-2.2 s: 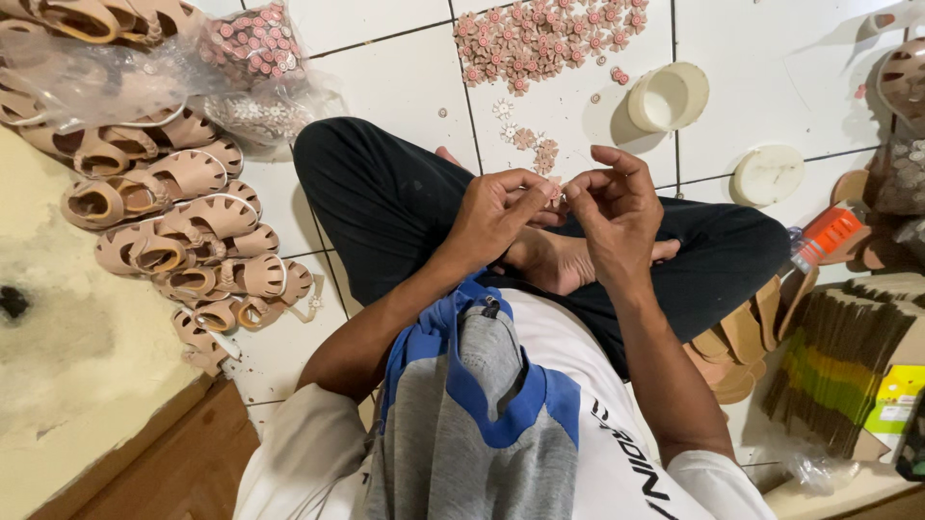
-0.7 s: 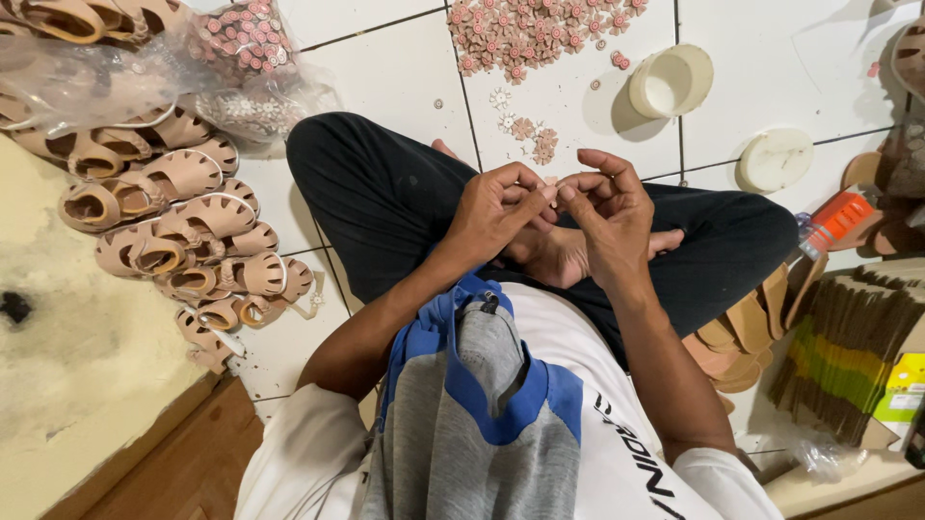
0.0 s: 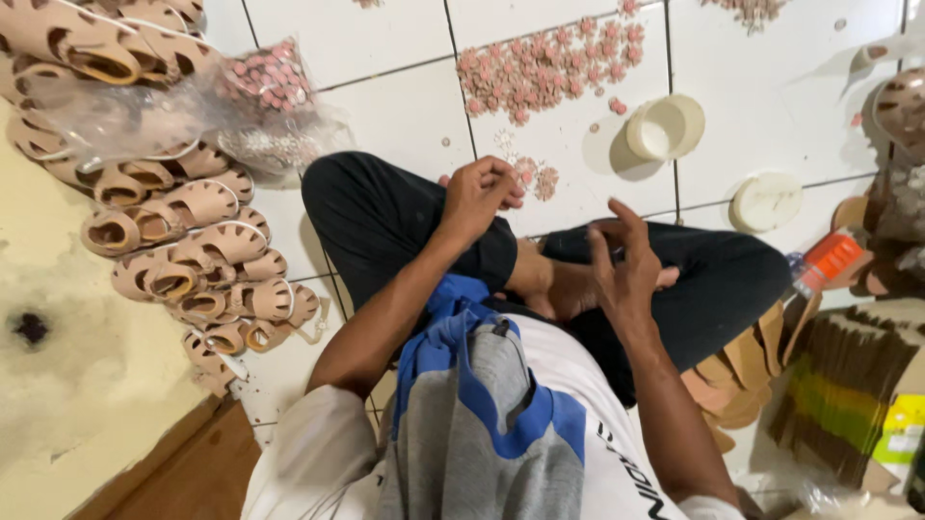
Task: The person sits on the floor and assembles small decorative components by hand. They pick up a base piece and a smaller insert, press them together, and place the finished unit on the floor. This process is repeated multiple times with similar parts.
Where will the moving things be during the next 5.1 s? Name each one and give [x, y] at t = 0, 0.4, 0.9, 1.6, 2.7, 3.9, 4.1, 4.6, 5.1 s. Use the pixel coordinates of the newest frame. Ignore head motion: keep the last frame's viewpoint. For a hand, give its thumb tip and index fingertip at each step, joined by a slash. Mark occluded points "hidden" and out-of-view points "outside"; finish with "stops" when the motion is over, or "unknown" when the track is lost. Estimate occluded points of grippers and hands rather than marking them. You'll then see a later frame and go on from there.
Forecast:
pink layered flower ornament: hidden hidden hidden [533, 198] [522, 210] [558, 217] stops
left hand: [518, 167]/[522, 174] [529, 64]/[527, 76] [516, 92]/[505, 98] [542, 199]/[540, 184] [525, 208]/[527, 202] [551, 213]/[556, 214] stops
right hand: [595, 235]/[618, 204] [595, 220]/[608, 204] [596, 212]/[605, 198] [577, 210]/[600, 181] [642, 145]/[668, 123] [572, 209]/[590, 178] [579, 219]/[592, 194] [567, 233]/[567, 221] [563, 240]/[573, 231]

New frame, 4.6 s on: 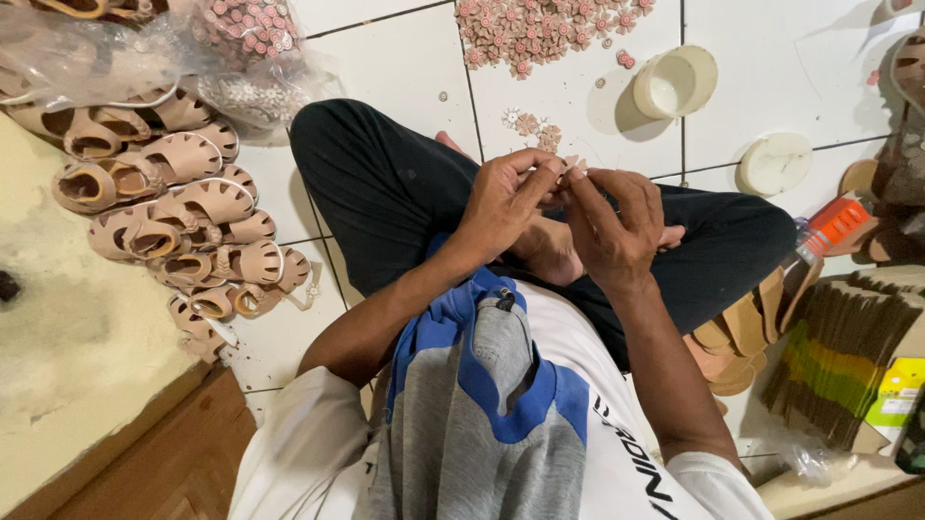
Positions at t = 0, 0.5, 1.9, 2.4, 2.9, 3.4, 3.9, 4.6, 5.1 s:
pink layered flower ornament: [572, 166] [568, 173] [492, 158] [503, 163] [538, 169] [549, 175] [556, 180] stops
left hand: [556, 164]/[571, 171] [554, 164]/[566, 173] [474, 149]/[488, 162] [485, 152]/[499, 167] [522, 160]/[536, 170] [534, 170]/[548, 177] [538, 174]/[554, 180] [541, 177]/[544, 178] [541, 181]/[543, 184]
right hand: [572, 187]/[574, 171] [568, 195]/[580, 183] [592, 83]/[601, 52] [575, 111]/[597, 82] [596, 171]/[641, 125] [566, 186]/[603, 152] [585, 170]/[607, 135] [579, 175]/[599, 139] [569, 179]/[586, 137]

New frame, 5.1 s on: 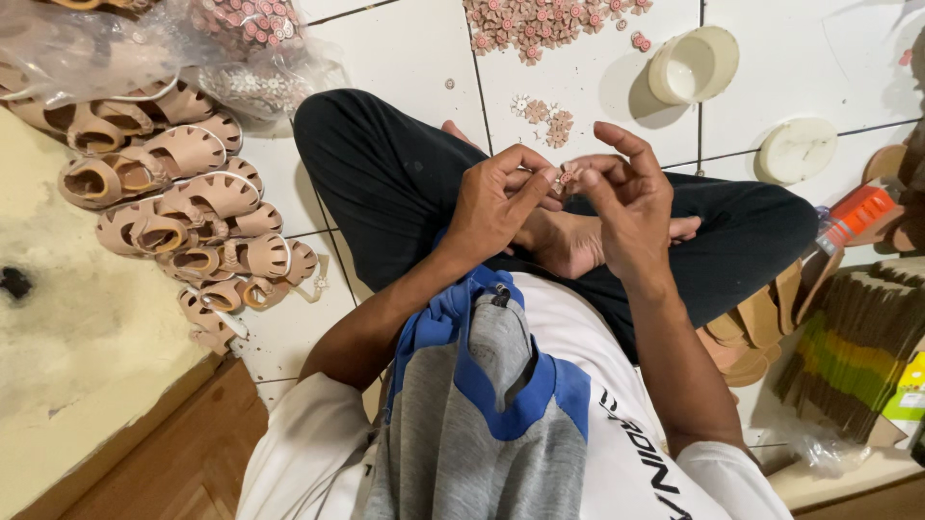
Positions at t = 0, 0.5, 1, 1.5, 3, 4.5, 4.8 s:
pink layered flower ornament: [565, 178] [556, 169] [433, 19] [426, 25] stops
beige flower-shaped base piece: hidden hidden hidden hidden [564, 111] [518, 169] [531, 160]
left hand: [552, 174]/[553, 176] [540, 164]/[540, 167] outside/[427, 14] outside [570, 95]/[565, 99] [515, 160]/[519, 158] [525, 156]/[526, 153]
right hand: [581, 172]/[598, 127] [569, 180]/[604, 132] [611, 181]/[621, 162] [605, 175]/[620, 153] [604, 166]/[620, 144] [650, 68]/[682, 49] [663, 81]/[681, 87]

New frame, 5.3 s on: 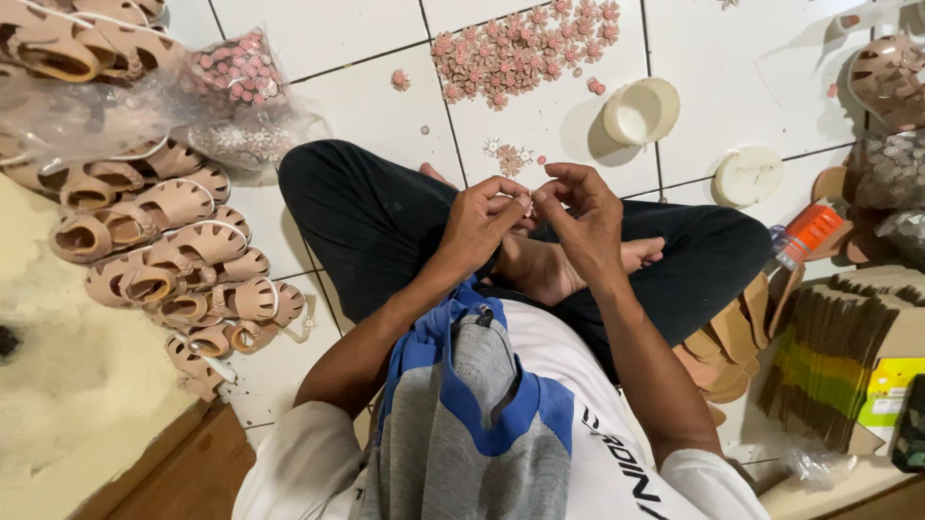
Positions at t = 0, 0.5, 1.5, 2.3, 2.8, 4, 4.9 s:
beige flower-shaped base piece: [525, 204] [534, 200] [540, 197] [541, 193] [534, 194] [501, 193] [502, 197]
left hand: [526, 200]/[531, 199] [522, 197]/[535, 203] [525, 195]/[537, 198] [526, 196]/[538, 202] [520, 191]/[532, 199] [488, 190]/[499, 198] [492, 191]/[505, 200]
right hand: [541, 196]/[552, 170] [551, 217]/[559, 195] [552, 213]/[555, 200] [541, 214]/[540, 203] [572, 214]/[584, 191] [561, 89]/[590, 28] [557, 143]/[578, 109]

